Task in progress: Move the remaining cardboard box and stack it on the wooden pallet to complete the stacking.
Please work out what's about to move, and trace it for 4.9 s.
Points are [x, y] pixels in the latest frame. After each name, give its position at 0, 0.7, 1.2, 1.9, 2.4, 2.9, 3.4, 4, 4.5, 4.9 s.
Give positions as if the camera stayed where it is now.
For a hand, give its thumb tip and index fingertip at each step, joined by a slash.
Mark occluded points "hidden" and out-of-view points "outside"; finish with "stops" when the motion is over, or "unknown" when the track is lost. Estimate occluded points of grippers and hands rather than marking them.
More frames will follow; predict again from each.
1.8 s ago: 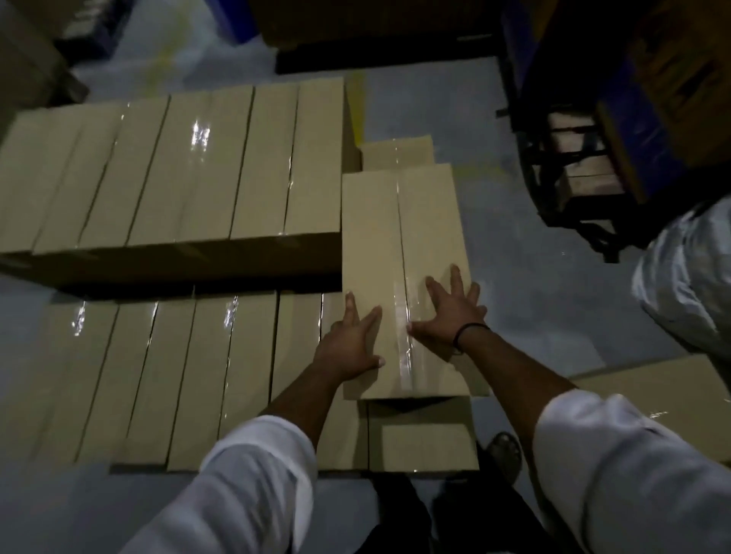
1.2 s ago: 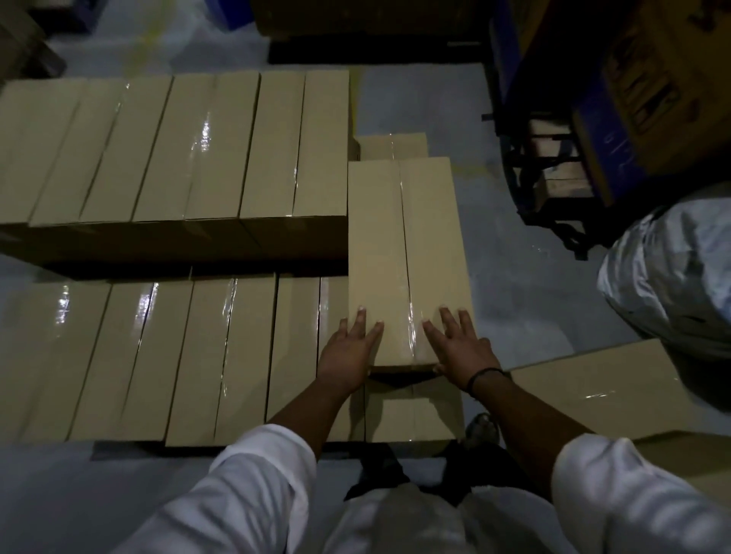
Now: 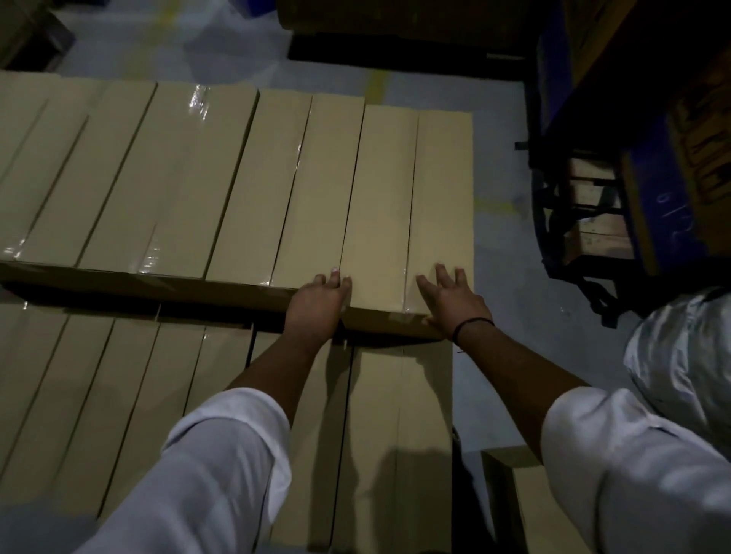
left hand: [337, 306]/[346, 272] [336, 296]/[341, 274] [332, 302]/[340, 273] [329, 301]/[340, 270] [353, 321]/[351, 284] [415, 489]/[411, 444] outside outside outside outside
right hand: [429, 319]/[421, 274] [429, 310]/[421, 265] [428, 309]/[421, 265] [429, 305]/[423, 262] [428, 363]/[432, 320] [458, 515]/[483, 455] outside outside outside outside

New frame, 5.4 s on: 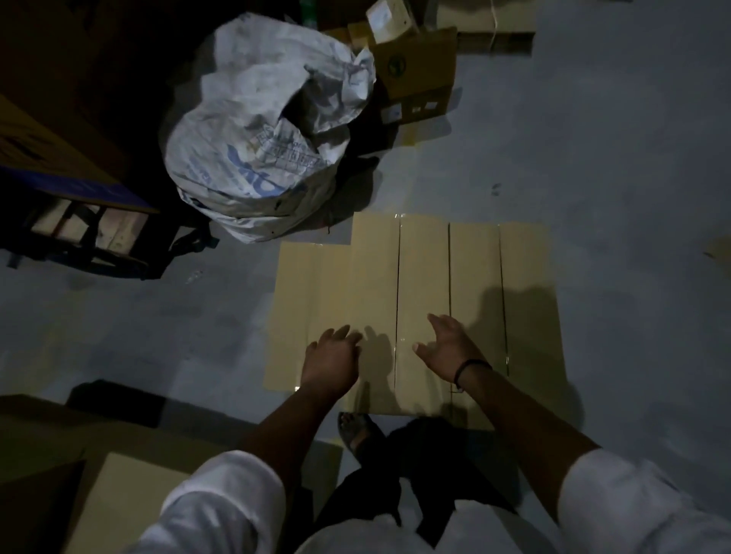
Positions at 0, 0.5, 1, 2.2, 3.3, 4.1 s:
taped brown cardboard box: [399, 311] [396, 307] [385, 306] outside outside outside
left hand: [356, 348]/[358, 334] [373, 331]/[373, 306] [366, 341]/[362, 308] outside outside outside
right hand: [414, 344]/[430, 314] [411, 331]/[429, 299] [389, 340]/[410, 299] outside/[211, 534] outside outside

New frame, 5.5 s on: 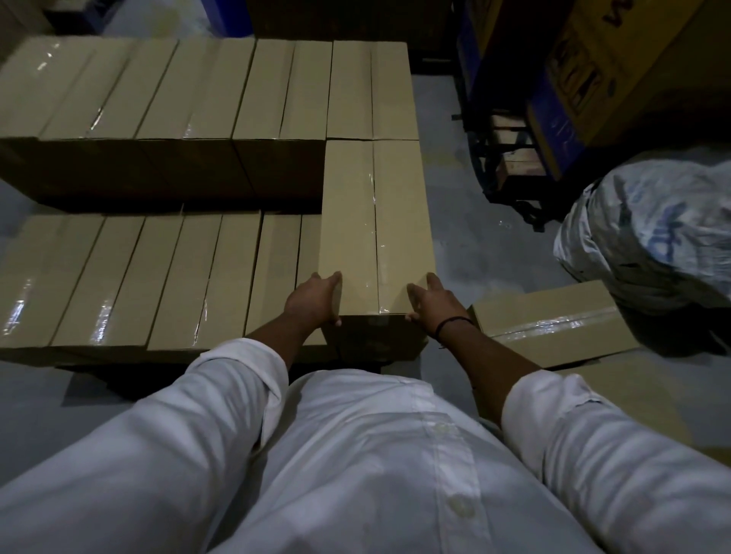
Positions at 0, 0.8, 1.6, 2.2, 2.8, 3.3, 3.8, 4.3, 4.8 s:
left hand: [338, 326]/[337, 272] [345, 325]/[341, 282] [365, 328]/[359, 274] [456, 346]/[450, 293] [458, 348]/[456, 298] [509, 410]/[518, 359] [611, 531]/[637, 475] outside outside
right hand: [411, 318]/[411, 288] [426, 313]/[421, 289] [430, 319]/[423, 296] [470, 346]/[472, 320] [483, 339]/[496, 308] [534, 422]/[563, 393] outside outside outside

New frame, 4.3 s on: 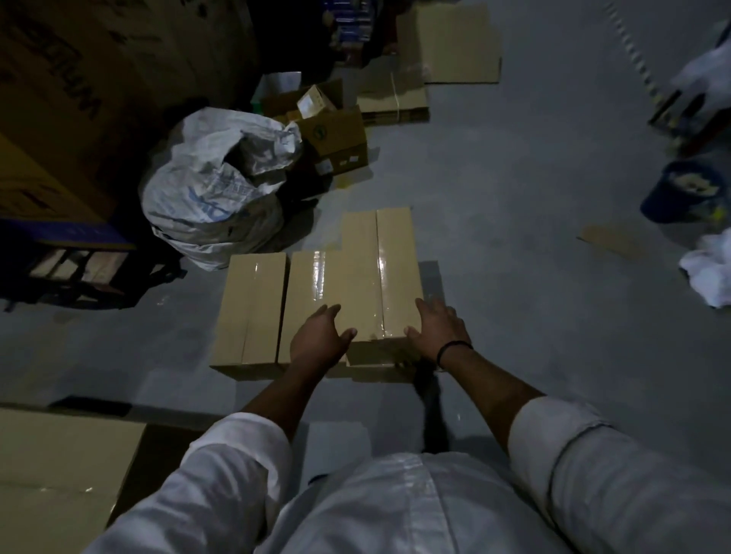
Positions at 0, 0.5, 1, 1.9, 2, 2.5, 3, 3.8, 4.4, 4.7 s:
taped brown cardboard box: [380, 274] [380, 274] [380, 274] [381, 268] [382, 259] [337, 216] [254, 261] outside outside outside
left hand: [355, 329]/[337, 303] [367, 301]/[353, 282] [359, 269]/[353, 255] [384, 262]/[367, 243] [385, 252]/[365, 234] [337, 206]/[306, 192] [257, 244]/[189, 242] outside outside outside
right hand: [407, 328]/[419, 300] [416, 301]/[427, 276] [404, 268]/[415, 250] [387, 261]/[399, 242] [386, 251]/[399, 233] [337, 203]/[355, 177] [254, 241]/[251, 196] outside outside outside

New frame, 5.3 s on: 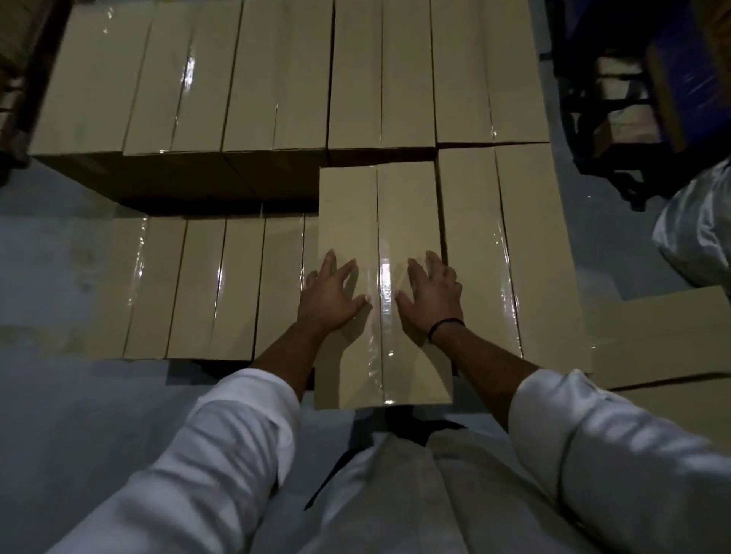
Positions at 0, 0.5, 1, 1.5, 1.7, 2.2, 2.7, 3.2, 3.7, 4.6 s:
taped brown cardboard box: [380, 280] [379, 282] [381, 275] [382, 272] [383, 267] [384, 254] [384, 251] [383, 249] [383, 253] [381, 259]
left hand: [369, 298]/[352, 260] [358, 383]/[355, 327] [335, 411]/[356, 359] [334, 407]/[356, 359] [334, 399]/[357, 354] [332, 381]/[357, 339] [331, 374]/[358, 334] [333, 371]/[358, 330] [350, 394]/[362, 343] [407, 492]/[411, 438]
right hand: [398, 293]/[411, 262] [405, 354]/[414, 310] [414, 403]/[416, 359] [414, 402]/[417, 363] [413, 395]/[418, 359] [415, 378]/[419, 344] [438, 387]/[424, 349] [437, 381]/[434, 360] [438, 387]/[435, 357] [506, 500]/[509, 455]

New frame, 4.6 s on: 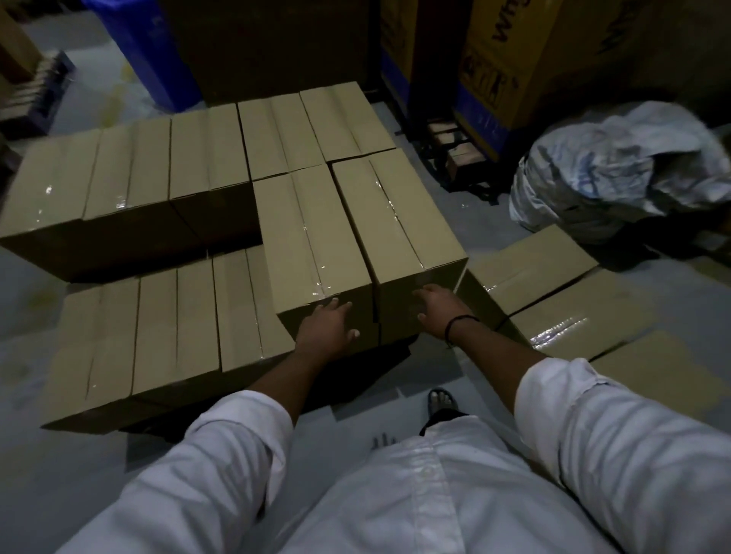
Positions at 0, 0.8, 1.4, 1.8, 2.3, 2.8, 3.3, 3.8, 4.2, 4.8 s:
left hand: [355, 333]/[348, 301] [384, 295]/[366, 266] [377, 283]/[367, 262] [388, 265]/[377, 247] [395, 290]/[386, 263] [479, 324]/[482, 296] [624, 360]/[635, 333] [684, 385]/[688, 365] [689, 353]/[692, 340] [652, 358]/[649, 346]
right hand: [422, 315]/[415, 290] [461, 262]/[449, 248] [456, 255]/[440, 252] [444, 249]/[438, 243] [437, 282]/[430, 257] [522, 330]/[528, 301] [693, 393]/outside outside outside [685, 396]/[709, 401]

